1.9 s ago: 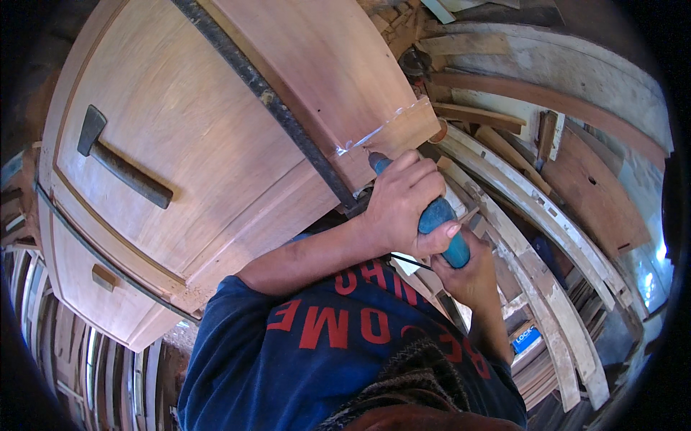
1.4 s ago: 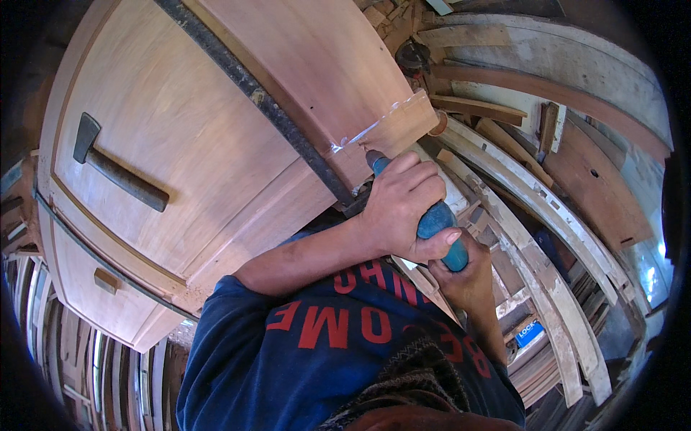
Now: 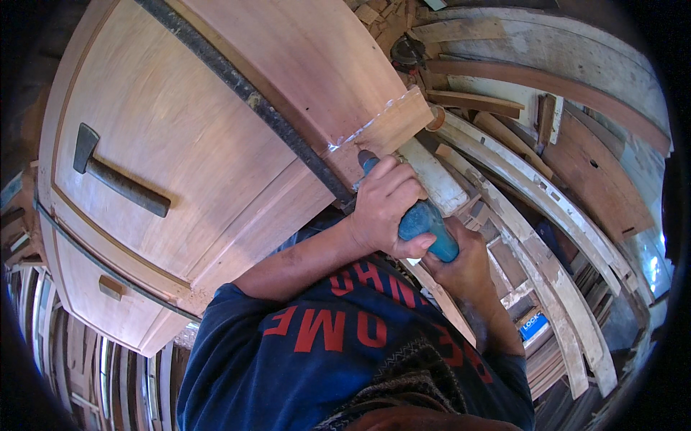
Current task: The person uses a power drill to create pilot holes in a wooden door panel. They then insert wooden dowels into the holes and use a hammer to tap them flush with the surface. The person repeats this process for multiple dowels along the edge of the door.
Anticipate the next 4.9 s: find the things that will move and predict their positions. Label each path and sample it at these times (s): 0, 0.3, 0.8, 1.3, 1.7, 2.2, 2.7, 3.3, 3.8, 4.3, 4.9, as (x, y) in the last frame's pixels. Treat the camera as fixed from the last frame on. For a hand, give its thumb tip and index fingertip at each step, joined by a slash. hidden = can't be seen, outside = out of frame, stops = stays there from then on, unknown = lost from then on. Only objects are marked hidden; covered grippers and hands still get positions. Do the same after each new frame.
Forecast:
teal corded power drill: (418, 215) (414, 212) (412, 202) (402, 198) (394, 176) (419, 189) (472, 161) (466, 148) (465, 151) (461, 144) (453, 141)
left hand: (433, 242)/(417, 198) (429, 238)/(415, 192) (423, 227)/(410, 183) (415, 219)/(404, 177) (387, 184)/(383, 142) (414, 167)/(407, 152) (497, 121)/(465, 122) (484, 108)/(458, 112) (488, 120)/(471, 128) (470, 103)/(455, 116) (462, 110)/(448, 118)
right hand: (424, 250)/(437, 227) (430, 246)/(440, 220) (427, 237)/(436, 214) (416, 232)/(428, 209) (414, 206)/(421, 189) (435, 217)/(441, 205) (467, 196)/(476, 189) (462, 183)/(472, 182) (462, 185)/(471, 177) (463, 186)/(472, 179) (456, 180)/(465, 171)

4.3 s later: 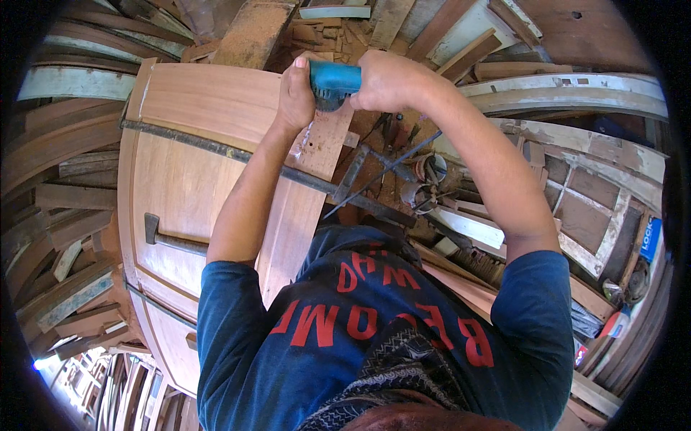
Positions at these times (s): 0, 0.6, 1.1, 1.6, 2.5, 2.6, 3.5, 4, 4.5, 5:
teal corded power drill: (330, 80) (331, 84) (332, 88) (335, 91) outside outside (95, 96) (102, 93) stops
left hand: (297, 55)/(327, 69) (301, 63)/(328, 75) (303, 68)/(328, 76) (305, 76)/(325, 82) (350, 277)/(348, 275) (333, 329)/(336, 320) (197, 190)/(207, 176) (87, 90)/(100, 90) (85, 97)/(100, 92) (86, 97)/(100, 91)
right hand: (359, 104)/(376, 95) (362, 106)/(375, 96) (363, 109)/(374, 98) (357, 108)/(369, 98) (439, 28)/(447, 31) (310, 12)/outside (101, 100)/(113, 84) stops

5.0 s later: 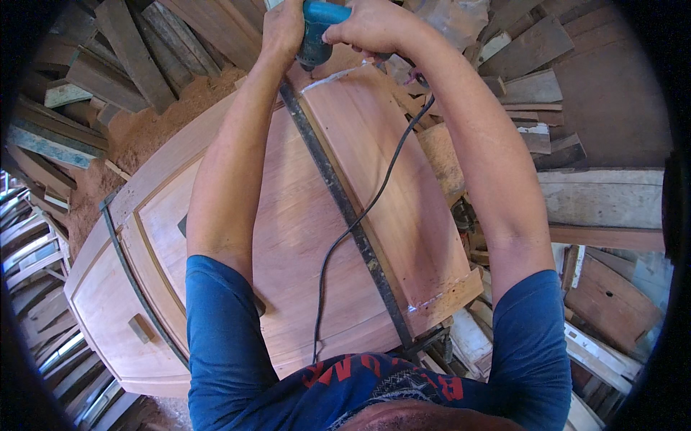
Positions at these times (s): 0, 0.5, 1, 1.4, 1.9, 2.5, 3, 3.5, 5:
teal corded power drill: (317, 23) (322, 19) (324, 21) (318, 25) (316, 29) (319, 32) (323, 34) (327, 30) (363, 8)
left hand: outside/(306, 9) outside/(302, 8) outside/(300, 6) outside/(299, 16) (293, 1)/(298, 15) (303, 3)/(306, 15) (305, 8)/(310, 29) outside/(314, 23) outside
right hand: (329, 37)/(354, 44) (336, 37)/(360, 39) (340, 38)/(361, 39) (332, 44)/(355, 45) (330, 49)/(349, 47) (333, 51)/(354, 52) (335, 55)/(355, 56) (340, 51)/(366, 53) (376, 26)/(395, 32)

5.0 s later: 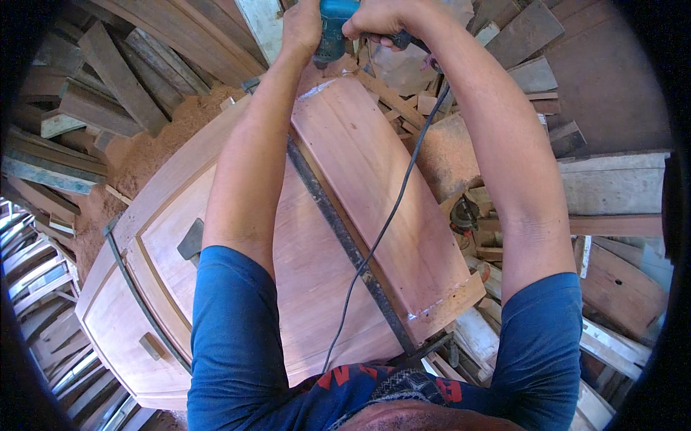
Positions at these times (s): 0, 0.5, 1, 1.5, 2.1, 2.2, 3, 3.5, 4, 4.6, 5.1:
teal corded power drill: (334, 17) (334, 23) (331, 27) (331, 30) (333, 31) (336, 33) (339, 41) (347, 5) (228, 287) (282, 271) (282, 271)
left hand: outside/(318, 8) outside/(314, 11) outside/(311, 14) (310, 1)/(311, 15) (312, 4)/(315, 18) (316, 4)/(320, 22) (319, 11)/(327, 36) outside (282, 287)/(255, 285) (322, 275)/(314, 258) unknown
right hand: (346, 35)/(369, 39) (346, 41)/(368, 45) (347, 48)/(371, 48) (346, 48)/(370, 51) (346, 53)/(367, 53) (348, 54)/(368, 54) (351, 60)/(371, 62) (352, 30)/(381, 35) (401, 276)/(393, 256) (399, 317)/(397, 300) (503, 355)/(505, 339)

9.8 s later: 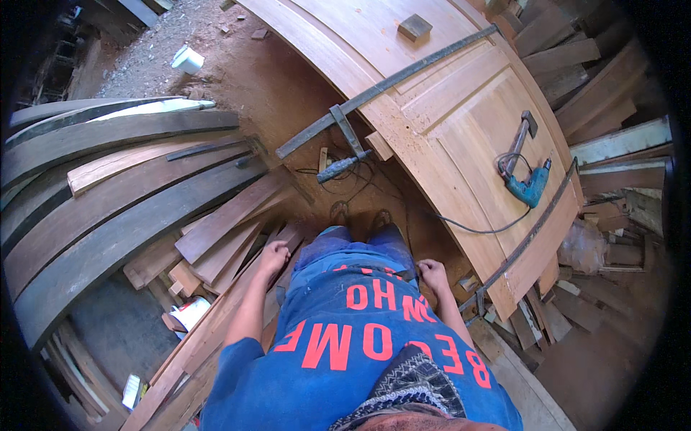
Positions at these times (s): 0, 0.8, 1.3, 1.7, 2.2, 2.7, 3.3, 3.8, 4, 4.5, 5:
left hand: (285, 249)/(286, 243) (393, 236)/(401, 227) (410, 253)/(415, 257) (393, 281)/(391, 285) (377, 272)/(372, 273) (373, 268)/(373, 267) (333, 238)/(334, 238) (326, 232)/(329, 233) (327, 230)/(332, 232) (306, 217)/(308, 218) (330, 240)/(334, 240)
right hand: (420, 265)/(417, 266) (406, 277)/(404, 273) (348, 282)/(347, 279) (301, 241)/(300, 237) (315, 217)/(319, 216) (286, 225)/(287, 220) (298, 227)/(299, 226) (312, 251)/(309, 249) (311, 227)/(309, 227) (353, 243)/(356, 243) (349, 247)/(351, 249)

